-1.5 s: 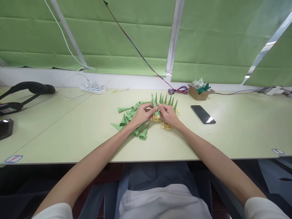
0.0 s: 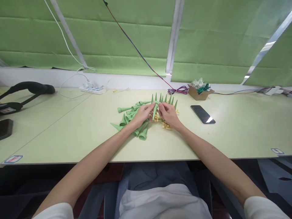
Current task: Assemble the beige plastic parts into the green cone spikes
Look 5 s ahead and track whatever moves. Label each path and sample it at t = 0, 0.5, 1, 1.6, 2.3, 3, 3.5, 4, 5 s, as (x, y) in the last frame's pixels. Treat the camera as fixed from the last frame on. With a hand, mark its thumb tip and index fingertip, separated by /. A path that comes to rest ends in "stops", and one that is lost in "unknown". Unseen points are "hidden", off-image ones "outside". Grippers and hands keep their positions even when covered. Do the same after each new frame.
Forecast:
green cone spike: (155, 111) (158, 112) (157, 108) (156, 107) (157, 108) (157, 109) (157, 106) (158, 106) (161, 113)
left hand: (158, 102)/(156, 112) (161, 107)/(155, 112) (161, 113)/(156, 110) (161, 112)/(154, 107) (159, 103)/(157, 113) (160, 110)/(155, 115) (161, 112)/(158, 110) (156, 102)/(154, 110) (161, 111)/(157, 113)

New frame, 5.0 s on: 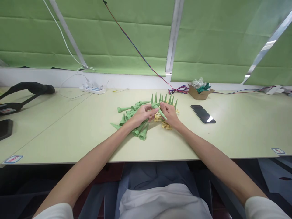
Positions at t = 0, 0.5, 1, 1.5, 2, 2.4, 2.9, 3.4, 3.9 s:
green cone spike: (161, 113) (158, 110) (157, 106) (157, 107) (158, 109) (158, 109) (159, 107) (160, 105) (160, 112)
left hand: (161, 111)/(157, 113) (160, 114)/(159, 106) (160, 111)/(156, 106) (159, 105)/(158, 113) (159, 106)/(156, 113) (161, 110)/(157, 114) (158, 111)/(158, 112) (156, 105)/(155, 110) (161, 107)/(158, 116)

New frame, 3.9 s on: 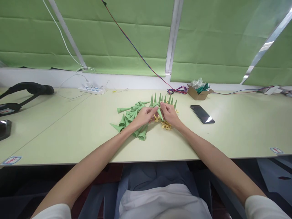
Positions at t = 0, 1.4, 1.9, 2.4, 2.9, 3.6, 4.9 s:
green cone spike: (160, 113) (158, 109) (158, 110) (158, 105) (154, 106) (153, 107) (152, 108)
left hand: (161, 107)/(158, 117) (159, 104)/(159, 111) (161, 110)/(158, 114) (159, 109)/(156, 112) (157, 104)/(158, 107) (157, 106)/(156, 114) (155, 103)/(153, 111)
right hand: (161, 101)/(164, 113) (161, 101)/(163, 113) (159, 103)/(162, 115) (158, 102)/(165, 113) (156, 107)/(161, 114) (153, 112)/(156, 117) (154, 107)/(157, 116)

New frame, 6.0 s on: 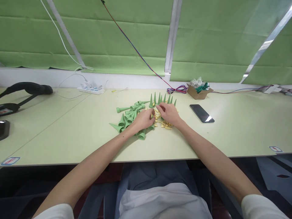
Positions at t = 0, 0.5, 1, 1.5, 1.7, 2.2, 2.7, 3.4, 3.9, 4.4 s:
small beige plastic part: hidden hidden hidden (156, 114) (155, 113) (154, 106) stops
left hand: (153, 118)/(154, 117) (152, 111)/(153, 111) (153, 112)/(154, 112) (154, 112)/(154, 112) (154, 112)/(154, 112) (154, 112)/(155, 111) (155, 109)/(156, 112) (155, 106)/(154, 112) (154, 104)/(152, 112) (153, 104)/(151, 111)
right hand: (157, 106)/(161, 112) (160, 115)/(156, 115) (160, 117)/(156, 117) (160, 116)/(156, 117) (159, 115)/(156, 116) (157, 106)/(155, 106) (157, 105)/(155, 107) (156, 105)/(155, 107) (154, 106)/(154, 108) (155, 107)/(155, 109)

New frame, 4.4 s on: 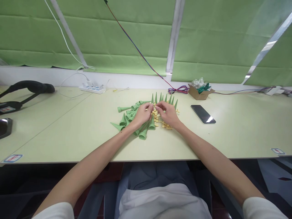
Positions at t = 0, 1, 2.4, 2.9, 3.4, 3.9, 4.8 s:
green cone spike: (152, 125) (152, 125) (152, 125) (148, 108) (146, 107) (146, 107) (148, 104)
left hand: (154, 104)/(152, 111) (157, 117)/(154, 120) (154, 118)/(155, 120) (151, 106)/(153, 105) (148, 104)/(149, 102) (148, 104)/(149, 102) (150, 104)/(152, 103)

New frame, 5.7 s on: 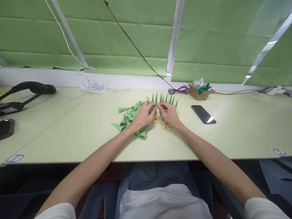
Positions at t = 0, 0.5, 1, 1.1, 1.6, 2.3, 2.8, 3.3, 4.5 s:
right hand: (158, 105)/(158, 110) (158, 104)/(162, 112) (159, 103)/(167, 112) (158, 103)/(167, 113) (159, 103)/(158, 105) (158, 104)/(163, 112) (159, 102)/(163, 111) (158, 107)/(157, 109) (157, 106)/(157, 107)

